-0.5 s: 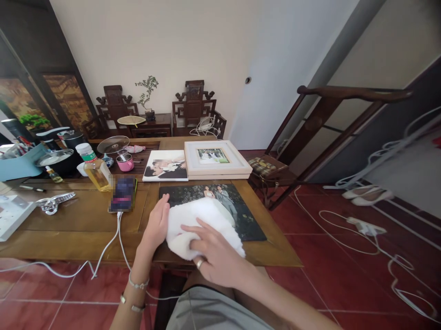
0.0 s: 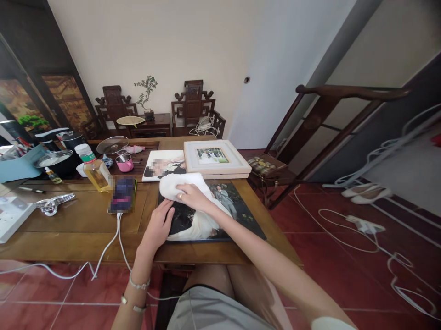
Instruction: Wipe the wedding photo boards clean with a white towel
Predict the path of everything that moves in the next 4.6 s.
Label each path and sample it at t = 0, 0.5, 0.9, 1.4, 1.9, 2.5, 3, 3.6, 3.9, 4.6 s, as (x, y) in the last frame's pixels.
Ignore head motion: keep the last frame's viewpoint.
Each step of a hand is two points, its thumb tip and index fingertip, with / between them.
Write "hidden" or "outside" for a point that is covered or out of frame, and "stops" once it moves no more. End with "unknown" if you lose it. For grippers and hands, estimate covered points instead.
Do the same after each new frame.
white towel: (187, 188) (221, 187) (244, 209) (235, 196) (244, 211) (230, 189) (252, 224) (226, 189) (237, 219) (215, 192)
right hand: (180, 195)/(176, 198) (222, 196)/(226, 199) (249, 229)/(251, 231) (241, 208)/(248, 211) (249, 230)/(253, 237) (233, 200)/(239, 203) (256, 247)/(251, 247) (227, 200)/(234, 203) (242, 243)/(245, 249) (214, 204)/(218, 207)

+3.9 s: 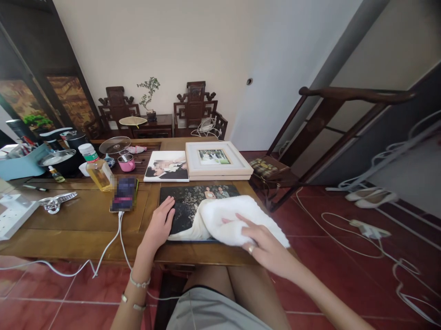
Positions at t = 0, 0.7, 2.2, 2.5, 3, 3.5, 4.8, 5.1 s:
white towel: (238, 220) (217, 193) (208, 211) (199, 189) (214, 233) (205, 205) (200, 189) (234, 188)
right hand: (244, 244)/(246, 250) (215, 205)/(220, 208) (207, 229)/(205, 235) (191, 199)/(186, 200) (218, 264)/(209, 269) (193, 224)/(186, 224) (197, 196)/(200, 200) (233, 198)/(237, 202)

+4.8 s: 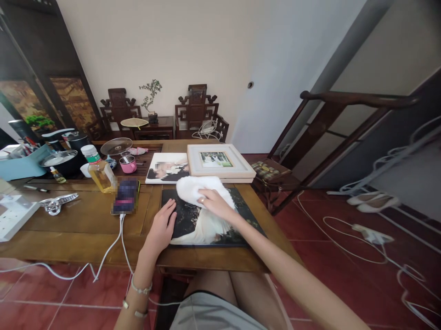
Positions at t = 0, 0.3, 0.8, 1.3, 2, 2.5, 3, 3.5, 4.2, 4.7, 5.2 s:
white towel: (203, 192) (237, 191) (258, 243) (233, 190) (239, 213) (228, 207) (222, 210) (216, 210) (199, 192) (216, 230) (213, 203)
right hand: (199, 199)/(203, 203) (236, 201)/(240, 205) (262, 272)/(250, 269) (234, 201)/(239, 204) (242, 231)/(245, 236) (228, 223)/(232, 228) (224, 228)/(228, 233) (215, 228)/(214, 235) (195, 202)/(194, 208) (217, 257)/(208, 261) (203, 216)/(197, 218)

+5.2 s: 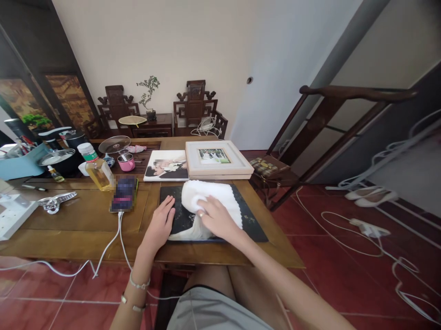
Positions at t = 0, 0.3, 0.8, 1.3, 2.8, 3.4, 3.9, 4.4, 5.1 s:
white towel: (210, 200) (198, 220) (210, 199) (192, 190) (237, 202) (200, 192) (204, 225) (340, 201) (319, 201)
large dark wedding photo board with white back and stand: (211, 213) (211, 213) (211, 213) (211, 213) (211, 213) (211, 213) (210, 213) (248, 174) (207, 213)
left hand: (174, 209)/(177, 198) (166, 206)/(169, 191) (177, 211)/(179, 201) (176, 212)/(179, 202) (176, 211)/(178, 201) (155, 196)/(159, 186) (129, 193)/(146, 179) (175, 209)/(168, 199) (162, 205)/(162, 203)
right hand: (201, 212)/(194, 214) (189, 247)/(180, 248) (203, 208)/(201, 214) (190, 196)/(185, 198) (235, 215)/(240, 222) (188, 204)/(183, 205) (198, 253)/(184, 241) (260, 202)/(265, 182) (295, 210)/(310, 210)

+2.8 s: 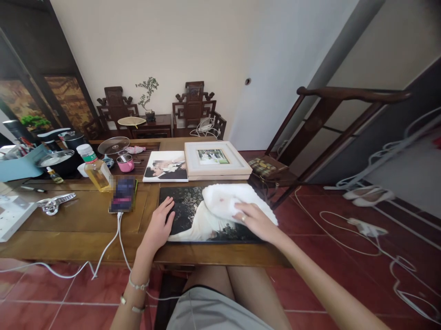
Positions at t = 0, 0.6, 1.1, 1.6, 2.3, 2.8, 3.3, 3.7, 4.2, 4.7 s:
white towel: (235, 203) (199, 193) (202, 225) (334, 200) (316, 201) (249, 212) (248, 214) (251, 213) (251, 216) (252, 216)
large dark wedding photo board with white back and stand: (209, 214) (209, 214) (209, 213) (246, 175) (206, 213) stops
left hand: (175, 212)/(177, 202) (154, 196)/(158, 187) (128, 194)/(144, 180) (174, 210)/(167, 200) (161, 205)/(161, 204) (166, 204)/(166, 204) (173, 211)/(159, 201) (172, 218)/(166, 208) (167, 213)/(169, 204) (173, 218)/(170, 203)
right hand: (234, 215)/(239, 222) (187, 204)/(182, 206) (197, 253)/(183, 242) (257, 202)/(262, 182) (292, 210)/(307, 210) (255, 238)/(243, 241) (248, 238)/(239, 241) (250, 237)/(245, 241) stops

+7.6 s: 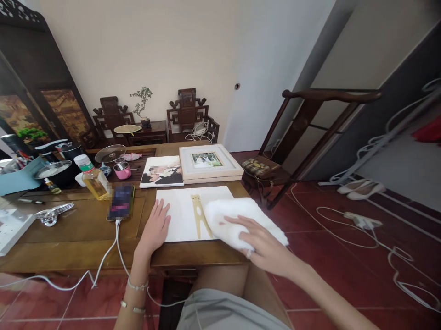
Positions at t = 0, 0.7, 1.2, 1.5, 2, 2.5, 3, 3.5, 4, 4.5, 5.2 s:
white towel: (242, 222) (246, 225) (225, 189) (239, 219) (223, 195) (217, 221) (212, 217) (200, 199) (205, 234) (192, 201) (190, 203)
right hand: (245, 246)/(242, 251) (245, 251)/(241, 255) (215, 201)/(215, 202) (234, 240)/(231, 244) (208, 200)/(207, 203) (216, 243)/(210, 246) (204, 241)/(195, 241) (193, 216)/(186, 213) (203, 267)/(192, 266) (177, 222)/(177, 220) (174, 223)/(171, 219)

